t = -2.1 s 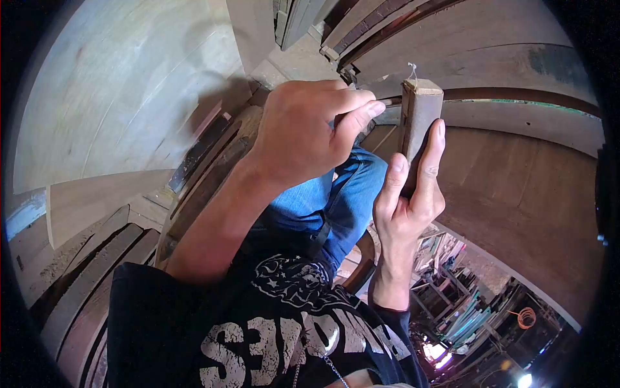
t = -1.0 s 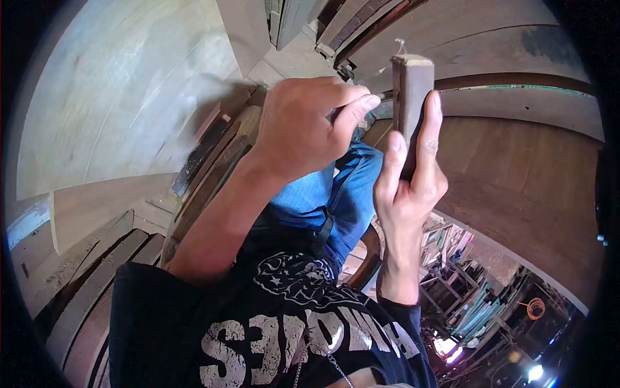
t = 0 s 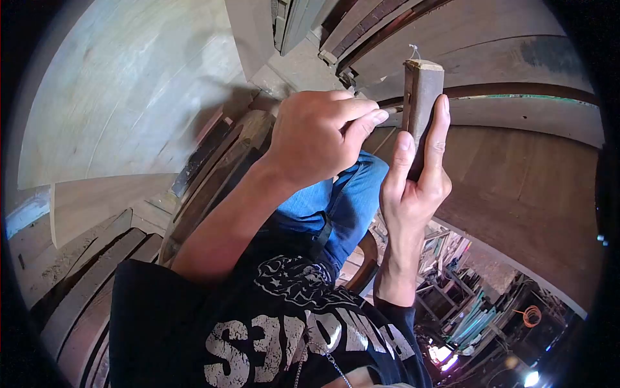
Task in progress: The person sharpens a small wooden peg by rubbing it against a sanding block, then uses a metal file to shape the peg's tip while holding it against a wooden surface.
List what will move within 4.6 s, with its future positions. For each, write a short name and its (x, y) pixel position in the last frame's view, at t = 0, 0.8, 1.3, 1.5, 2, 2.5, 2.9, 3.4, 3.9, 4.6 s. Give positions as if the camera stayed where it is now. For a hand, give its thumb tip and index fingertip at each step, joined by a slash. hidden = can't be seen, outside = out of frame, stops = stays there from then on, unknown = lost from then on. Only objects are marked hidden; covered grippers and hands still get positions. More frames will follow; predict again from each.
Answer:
brown sandpaper-wrapped block: (418, 114) (414, 112) (429, 133) (433, 136) (430, 135) (418, 125) (413, 128) (421, 124) (415, 128) (422, 151)
small pointed wooden peg: (386, 112) (379, 104) (372, 88) (382, 96) (384, 101) (383, 101) (380, 102) (386, 108) (379, 108) (393, 128)
left hand: (378, 116)/(373, 108) (371, 109)/(368, 103) (364, 94)/(361, 90) (366, 101)/(365, 96) (366, 106)/(371, 97) (372, 108)/(371, 99) (371, 106)/(370, 97) (372, 110)/(371, 102) (373, 113)/(372, 103) (391, 129)/(393, 122)
right hand: (399, 135)/(433, 99) (397, 132)/(432, 93) (412, 151)/(444, 120) (415, 158)/(460, 127) (405, 160)/(458, 129) (393, 147)/(432, 111) (391, 147)/(426, 110) (396, 147)/(434, 112) (397, 149)/(433, 111) (408, 164)/(441, 134)

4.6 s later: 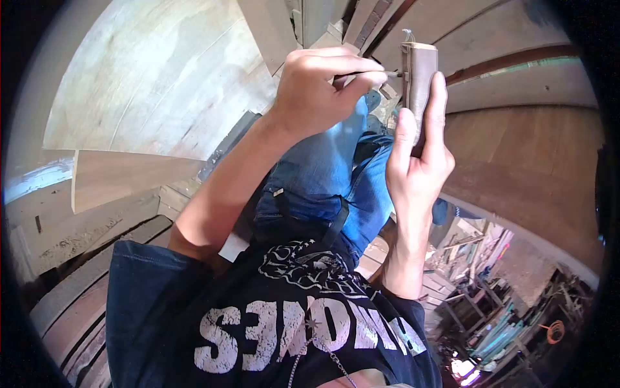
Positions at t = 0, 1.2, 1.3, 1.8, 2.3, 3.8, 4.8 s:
brown sandpaper-wrapped block: (417, 95) (260, 171) (284, 163) (265, 167) (259, 171) (232, 193) (234, 192)
small pointed wooden peg: (380, 74) (226, 167) (227, 167) (232, 163) (233, 163) (210, 189) (209, 188)
left hand: (377, 75)/(378, 67) (222, 175)/(221, 166) (223, 175)/(222, 167) (226, 172)/(227, 161) (225, 174)/(228, 162) (205, 206)/(206, 191) (203, 200)/(203, 185)
right hand: (403, 112)/(434, 75) (261, 189)/(264, 152) (277, 185)/(292, 150) (266, 186)/(273, 147) (262, 186)/(260, 150) (241, 210)/(230, 177) (241, 208)/(227, 176)

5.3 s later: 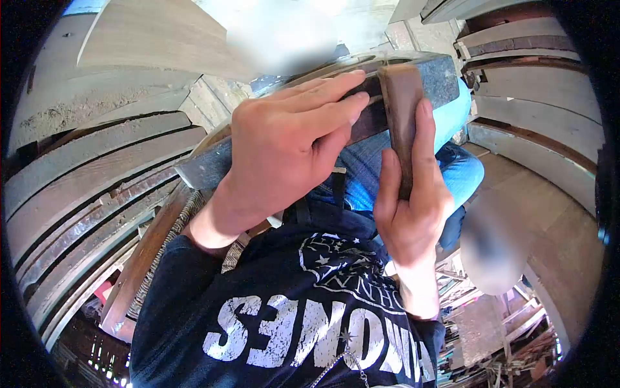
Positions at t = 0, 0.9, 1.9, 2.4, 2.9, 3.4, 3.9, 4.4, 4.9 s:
brown sandpaper-wrapped block: (401, 126) (342, 157) (447, 111) (464, 107) stops
small pointed wooden peg: (370, 100) (286, 138) (418, 78) (437, 75) (438, 78) (441, 79) (441, 81) hidden hidden
left hand: (340, 115)/(364, 97) (275, 148)/(267, 135) (396, 87)/(405, 72) (408, 122)/(436, 65) (395, 112)/(433, 66) (402, 110)/(435, 69) (403, 109)/(436, 73) stops
right hand: (386, 153)/(422, 101) (345, 183)/(356, 130) (437, 132)/(470, 90) (452, 127)/(481, 91) (456, 129)/(475, 93) stops

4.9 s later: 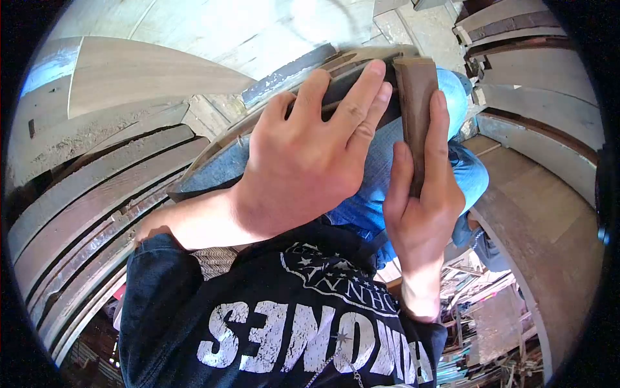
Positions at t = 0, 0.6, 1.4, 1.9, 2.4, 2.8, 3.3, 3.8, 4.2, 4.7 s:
brown sandpaper-wrapped block: (417, 121) (417, 124) (417, 112) (416, 114) (416, 115) (415, 124) (460, 131) (418, 141) (418, 133) (416, 129)
left hand: (348, 131)/(378, 85) (352, 132)/(378, 87) (351, 131)/(377, 91) (349, 133)/(378, 92) (346, 140)/(374, 98) (345, 138)/(371, 93) (353, 144)/(381, 101) (352, 153)/(382, 100) (355, 152)/(383, 102) (353, 146)/(384, 100)
right hand: (408, 145)/(437, 95) (406, 144)/(438, 94) (406, 141)/(432, 89) (408, 137)/(437, 87) (406, 141)/(437, 90) (407, 139)/(440, 90) (445, 151)/(487, 112) (403, 170)/(446, 126) (400, 166)/(441, 117) (399, 153)/(441, 109)

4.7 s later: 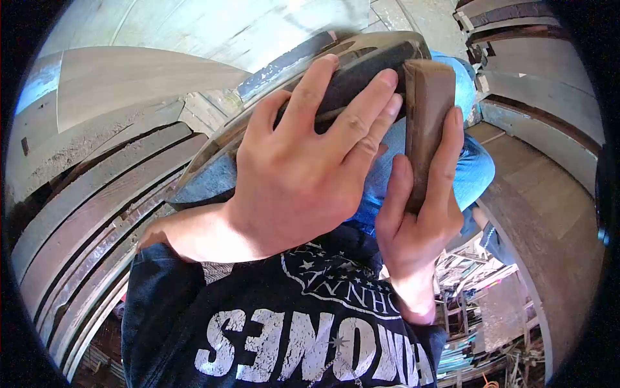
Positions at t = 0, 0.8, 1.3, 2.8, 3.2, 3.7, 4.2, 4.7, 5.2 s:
brown sandpaper-wrapped block: (426, 130) (426, 117) (458, 146) (422, 133) (424, 140) (425, 132) (459, 126) (422, 140) (422, 136)
left hand: (356, 148)/(390, 96) (358, 142)/(389, 97) (367, 148)/(387, 105) (351, 158)/(373, 117) (355, 149)/(380, 113) (357, 142)/(384, 110) (359, 142)/(382, 111) (353, 147)/(377, 113) (355, 138)/(385, 109)
right hand: (406, 156)/(454, 108) (409, 142)/(454, 90) (449, 165)/(486, 130) (397, 173)/(445, 121) (391, 168)/(439, 123) (407, 161)/(448, 104) (432, 153)/(477, 110) (397, 178)/(443, 125) (401, 168)/(447, 115)

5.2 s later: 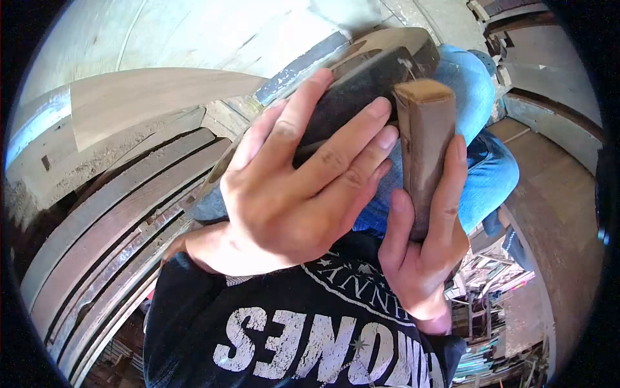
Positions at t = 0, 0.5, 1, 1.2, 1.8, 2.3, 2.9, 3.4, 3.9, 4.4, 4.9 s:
brown sandpaper-wrapped block: (424, 155) (424, 152) (429, 143) (446, 139) (448, 165) (443, 167) (419, 167) (424, 163) (469, 169) (426, 156) (428, 164)
small pointed wooden peg: (393, 127) (396, 125) (399, 123) (400, 129) (384, 139) (377, 133) (376, 136) (378, 132) (387, 132) (388, 131) (391, 130)
left hand: (354, 158)/(381, 128) (357, 156)/(383, 129) (358, 155)/(387, 128) (360, 157)/(390, 137) (347, 145)/(361, 134) (341, 141)/(351, 129) (342, 158)/(347, 142) (335, 171)/(352, 138) (335, 169)/(361, 136) (338, 168)/(366, 130) (341, 167)/(366, 133)
right hand: (402, 190)/(452, 131) (409, 182)/(459, 121) (416, 174)/(460, 113) (431, 174)/(476, 116) (428, 201)/(480, 150) (422, 209)/(475, 153) (388, 210)/(445, 151) (408, 200)/(450, 142) (431, 202)/(493, 153) (395, 192)/(447, 140) (398, 195)/(453, 144)

